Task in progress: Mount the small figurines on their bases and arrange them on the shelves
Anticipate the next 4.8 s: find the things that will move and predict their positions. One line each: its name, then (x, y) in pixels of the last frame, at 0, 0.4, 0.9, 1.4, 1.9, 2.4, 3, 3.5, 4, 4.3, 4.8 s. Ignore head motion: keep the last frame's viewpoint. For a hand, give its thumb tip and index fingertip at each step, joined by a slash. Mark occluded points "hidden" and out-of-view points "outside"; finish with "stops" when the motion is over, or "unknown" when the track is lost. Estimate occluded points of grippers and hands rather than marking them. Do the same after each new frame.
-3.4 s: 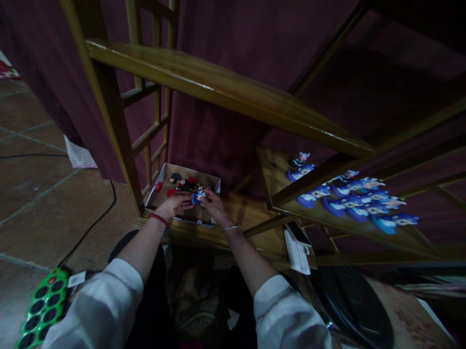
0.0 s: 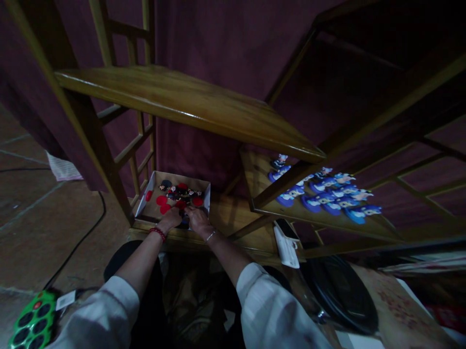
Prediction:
small white and blue figurine with light blue round base: (185, 218) (185, 219) (185, 218) (193, 207) (222, 241) (295, 294) (388, 330) (430, 315) (462, 304) (462, 297) (464, 288)
left hand: (178, 217)/(181, 216) (174, 220)/(179, 219) (178, 219)/(182, 218) (190, 215)/(186, 208) (221, 259)/(213, 234) (303, 323)/(279, 277) (402, 330)/(368, 306) (451, 320)/(412, 298) outside/(446, 295) outside/(458, 295) (461, 307)/outside
right hand: (189, 217)/(183, 214) (188, 221)/(186, 212) (188, 215)/(186, 212) (194, 208)/(193, 203) (227, 247)/(221, 233) (308, 311)/(284, 277) (404, 343)/(366, 305) (435, 342)/(407, 295) outside/(444, 293) outside/(444, 288) outside/(443, 277)

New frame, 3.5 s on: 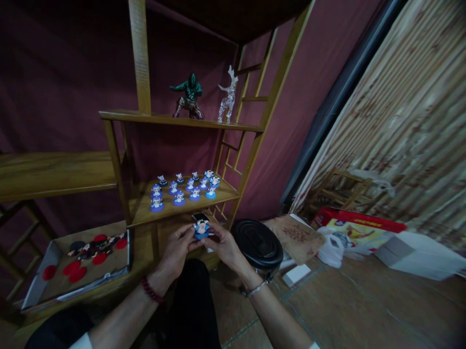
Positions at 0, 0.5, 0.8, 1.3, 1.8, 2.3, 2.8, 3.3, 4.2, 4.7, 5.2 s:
small white and blue figurine with light blue round base: (202, 229) (217, 217) (220, 214) (226, 209) (230, 199) (229, 190) (224, 190) stops
left hand: (198, 227)/(199, 225) (216, 217)/(216, 215) (221, 217)/(221, 212) (225, 217)/(225, 209) (232, 207)/(233, 199) (231, 201)/(230, 190) (232, 201)/(229, 190) (231, 204)/(229, 192) (227, 210)/(226, 198) (225, 211)/(226, 199) (223, 214)/(224, 200)
right hand: (201, 240)/(201, 225) (217, 224)/(216, 215) (222, 220)/(220, 212) (226, 214)/(226, 206) (231, 205)/(230, 198) (228, 195)/(229, 190) (225, 195)/(225, 190) (225, 196)/(226, 188) (224, 195)/(225, 186) stops

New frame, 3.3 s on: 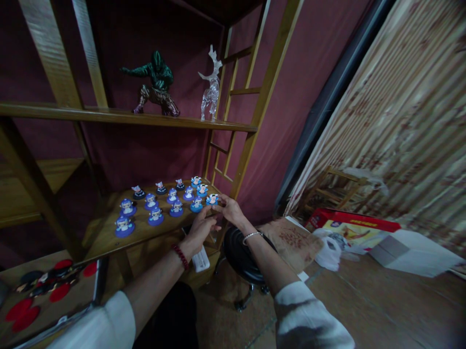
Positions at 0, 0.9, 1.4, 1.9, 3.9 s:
left hand: (217, 221)/(216, 205) (213, 230)/(212, 213) (210, 231)/(212, 214) (208, 233)/(211, 214) (204, 234)/(209, 225)
right hand: (213, 207)/(214, 198) (211, 207)/(213, 195) (211, 207)/(213, 194) (212, 204)/(213, 193) (204, 192)/(198, 186)

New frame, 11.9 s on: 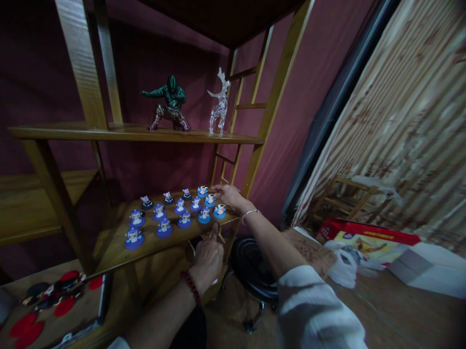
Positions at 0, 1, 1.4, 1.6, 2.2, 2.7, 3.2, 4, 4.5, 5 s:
left hand: (215, 258)/(219, 232) (216, 257)/(218, 237) (216, 256)/(219, 237) (216, 256)/(218, 237) (205, 259)/(211, 247) (127, 274)/(134, 257) (118, 274)/(124, 256) (150, 275)/(165, 245) stops
right hand: (215, 196)/(211, 190) (217, 218)/(219, 202) (218, 217)/(218, 202) (217, 217)/(221, 200) (209, 221)/(204, 212) (164, 249)/(154, 244) (162, 249)/(155, 238) (166, 236)/(165, 219) stops

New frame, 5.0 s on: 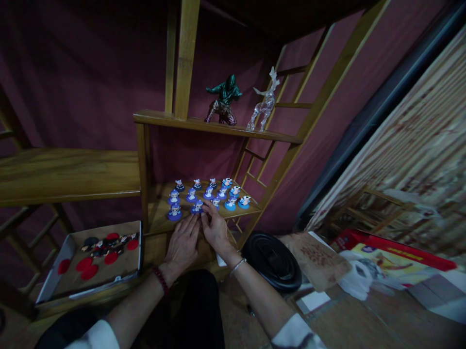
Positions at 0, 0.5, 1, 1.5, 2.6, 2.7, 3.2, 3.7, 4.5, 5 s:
left hand: (190, 241)/(202, 220) (190, 241)/(202, 221) (203, 238)/(212, 224) (212, 233)/(218, 217) (211, 232)/(216, 216) (210, 233)/(216, 217) (210, 235)/(217, 218) (211, 237)/(217, 219) (208, 267)/(221, 251) (209, 273)/(215, 257)
right hand: (205, 215)/(204, 200) (205, 217)/(204, 203) (224, 215)/(225, 200) (224, 216)/(224, 196) (223, 216)/(222, 196) (223, 216)/(222, 196) (237, 217)/(233, 204) (242, 224)/(237, 214) (233, 250)/(224, 240) (222, 260)/(211, 254)

